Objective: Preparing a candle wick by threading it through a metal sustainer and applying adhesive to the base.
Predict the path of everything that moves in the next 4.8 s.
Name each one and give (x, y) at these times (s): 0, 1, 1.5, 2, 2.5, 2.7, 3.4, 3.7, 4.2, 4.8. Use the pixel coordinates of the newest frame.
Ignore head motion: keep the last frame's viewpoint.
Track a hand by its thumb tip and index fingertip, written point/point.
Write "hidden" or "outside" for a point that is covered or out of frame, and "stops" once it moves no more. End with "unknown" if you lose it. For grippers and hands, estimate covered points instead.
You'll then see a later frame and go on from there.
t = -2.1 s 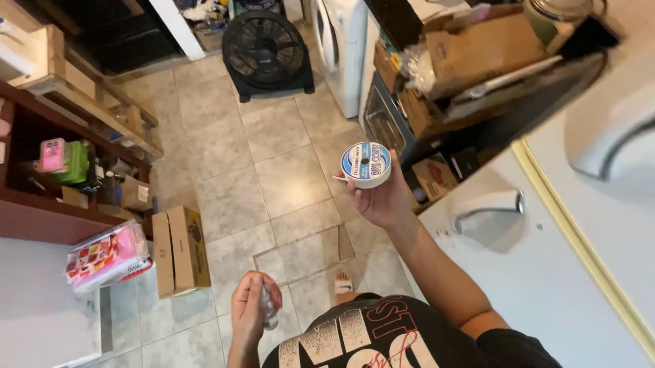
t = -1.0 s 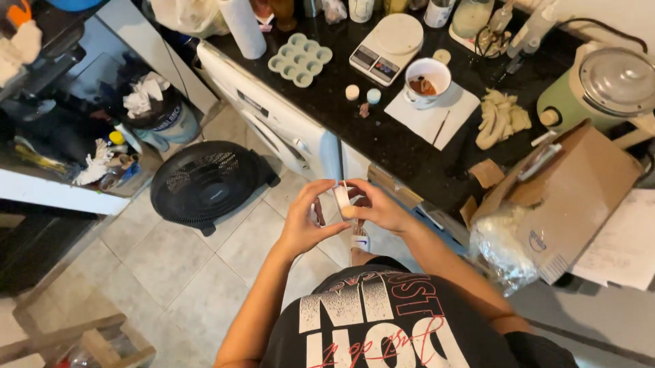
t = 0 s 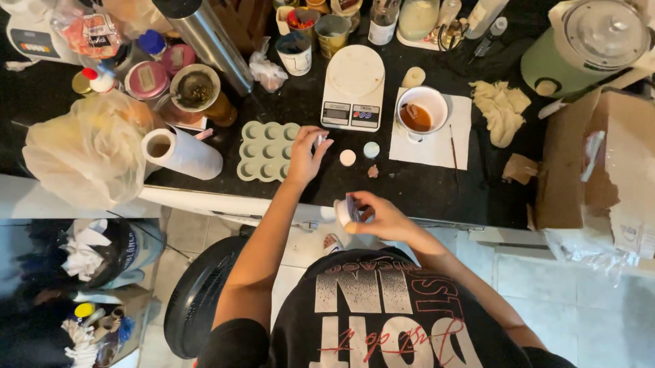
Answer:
blue-labelled ribbon spool: (347, 211) (320, 190) (318, 187) (312, 185) (317, 188) stops
thin white ribbon strand: hidden (307, 211) (290, 204) (282, 202) (304, 198) (306, 180) (322, 208) (309, 193) (286, 185) (344, 127)
left hand: (331, 140)/(328, 133) (309, 220)/(299, 216) (279, 218)/(281, 212) (272, 215)/(276, 209) (282, 213)/(284, 204) (298, 205)/(297, 196) (305, 199)/(316, 186) (302, 198)/(302, 202) (275, 197)/(280, 199) (319, 149)/(321, 147)
right hand: (347, 228)/(348, 194) (325, 185)/(323, 187) (311, 208)/(323, 165) (311, 206)/(309, 185) (300, 189)/(298, 187) (300, 171)/(296, 169) (333, 211)/(333, 214) (320, 190)/(315, 191) (306, 182)/(300, 177) (382, 119)/(377, 116)

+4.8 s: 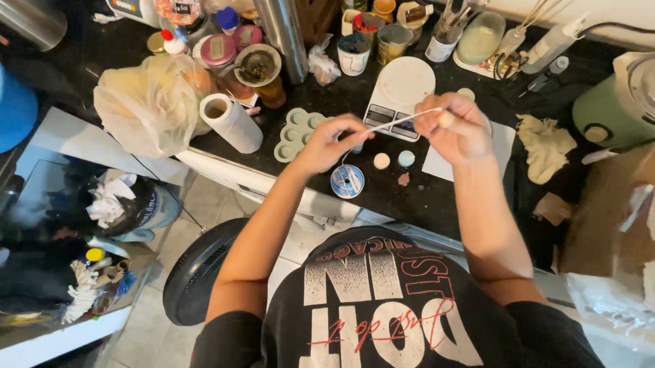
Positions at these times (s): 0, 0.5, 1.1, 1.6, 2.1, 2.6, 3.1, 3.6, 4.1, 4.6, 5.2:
thin white ribbon strand: (401, 120) (409, 148) (363, 167) (348, 174) (346, 162) (346, 156) (385, 139) (378, 132) (385, 152) (383, 160) (376, 171)
left hand: (371, 137)/(372, 135) (410, 165)/(407, 133) (360, 178)/(362, 187) (332, 182)/(337, 184) (318, 165)/(324, 166) (315, 166)/(347, 170) (364, 145)/(372, 152) (351, 142)/(366, 146) (380, 160)/(387, 159) (392, 175)/(388, 146) (373, 160)/(372, 152)
right hand: (440, 118)/(436, 115) (423, 153)/(421, 145) (363, 142)/(352, 153) (366, 176)/(366, 176) (375, 159)/(367, 166) (377, 156)/(375, 160) (427, 131)/(423, 139) (409, 129)/(404, 137) (404, 139)/(380, 129) (382, 163)/(382, 164) (380, 182)/(381, 176)

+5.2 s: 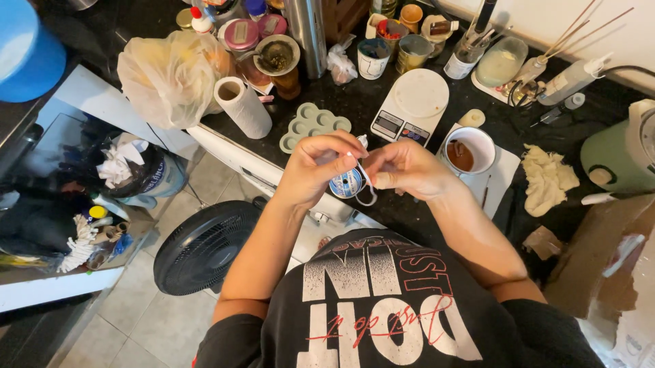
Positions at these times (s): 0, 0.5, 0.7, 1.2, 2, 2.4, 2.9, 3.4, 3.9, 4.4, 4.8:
thin white ribbon strand: (364, 174) (365, 167) (378, 161) (367, 159) (367, 150) (366, 145) (370, 142) (374, 145) (372, 152) (370, 175) (369, 164)
left hand: (361, 162)/(361, 154) (354, 155)/(353, 151) (360, 163)/(357, 158) (366, 167)/(363, 157) (364, 148)/(366, 148) (362, 149)/(364, 146) (358, 150)/(356, 143) (367, 153)/(365, 147) (371, 161)/(367, 154) (374, 186)/(372, 173) (365, 170)/(368, 159)
right hand: (368, 184)/(369, 179) (378, 182)/(377, 181) (402, 172)/(396, 171) (371, 167)/(371, 162) (370, 155)/(368, 154) (368, 157)/(368, 152) (372, 157)/(377, 147) (369, 147)/(372, 143) (374, 153)/(380, 153) (381, 183)/(380, 177) (372, 169)/(372, 158)

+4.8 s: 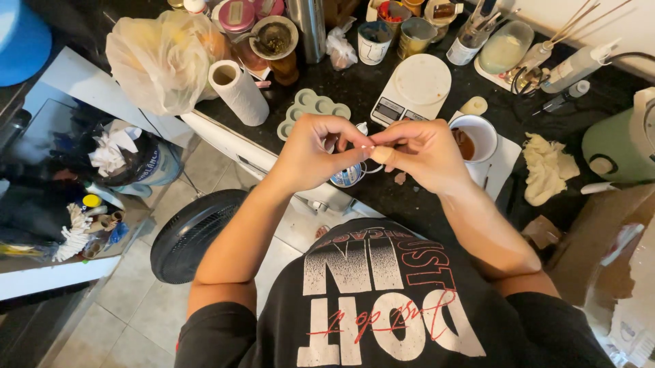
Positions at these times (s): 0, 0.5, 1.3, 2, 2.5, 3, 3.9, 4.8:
thin white ribbon strand: (370, 150) (381, 146) (370, 135) (380, 139) (384, 133) (375, 129) (370, 128) (366, 122)
left hand: (367, 156)/(370, 145) (380, 155)/(374, 124) (383, 142)/(364, 120) (386, 139)/(365, 123) (374, 146)/(363, 126) (365, 135)/(366, 116) (373, 144)/(358, 131) (369, 137)/(352, 114)
right hand: (373, 156)/(373, 144) (382, 152)/(385, 145) (389, 139)/(393, 138) (393, 129)/(396, 129) (400, 119)/(404, 118) (377, 141)/(382, 129) (371, 136)/(369, 125) (361, 149)/(369, 148)

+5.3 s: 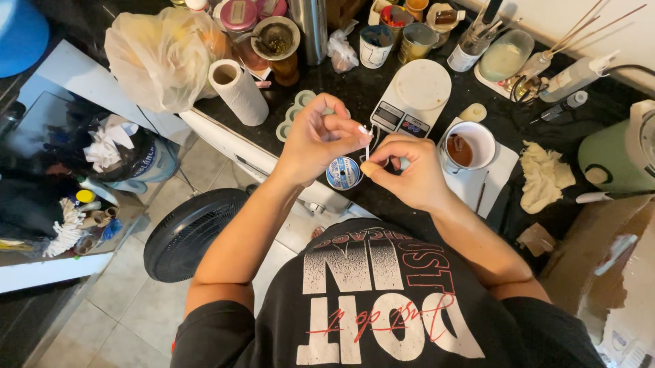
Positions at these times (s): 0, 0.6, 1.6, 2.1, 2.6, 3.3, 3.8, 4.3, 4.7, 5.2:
left hand: (368, 142)/(348, 118) (368, 156)/(361, 128) (367, 140)/(349, 123) (362, 140)/(347, 122) (367, 141)/(347, 131) (373, 140)/(371, 131) (374, 136)/(371, 129) (372, 138)/(371, 131) (370, 133)/(373, 138) (369, 134)/(369, 134)
right hand: (365, 166)/(369, 166) (385, 144)/(382, 119) (374, 139)/(373, 141) (380, 142)/(378, 128) (374, 138)/(377, 138) (379, 140)/(376, 138) (375, 140)/(376, 137) (375, 140)/(379, 125) (377, 137)/(380, 136) (372, 141)/(377, 141)

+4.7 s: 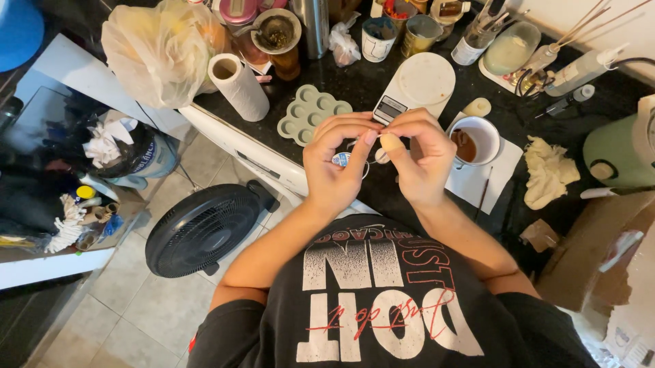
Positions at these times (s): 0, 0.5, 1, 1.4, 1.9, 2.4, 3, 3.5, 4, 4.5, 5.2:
thin white ribbon strand: (375, 136) (381, 128) (375, 128) (366, 127) (368, 129) (369, 140) (380, 161) (424, 241) (424, 205) (388, 170) (392, 168)
small brown wax figure: (400, 180) (400, 180) (400, 180) (400, 180) (400, 180) (400, 180) (403, 178) (404, 177) (401, 174) (384, 163) (387, 160)
left hand: (374, 130)/(378, 135) (373, 131)/(373, 131) (375, 134)/(372, 129) (371, 133)/(366, 130) (369, 137)/(368, 127) (362, 149)/(368, 135) (376, 174)/(378, 163) (402, 188)/(399, 167) (412, 182)/(403, 160) (391, 180)/(387, 154) (394, 177)/(391, 151)
right hand: (381, 133)/(384, 132) (375, 137)/(380, 137) (373, 141)/(378, 130) (373, 136)/(380, 139) (372, 137)/(379, 137) (370, 144)/(373, 144) (383, 167)/(384, 162) (426, 244)/(427, 244) (439, 208)/(437, 204) (390, 173)/(394, 168) (395, 169)/(400, 166)

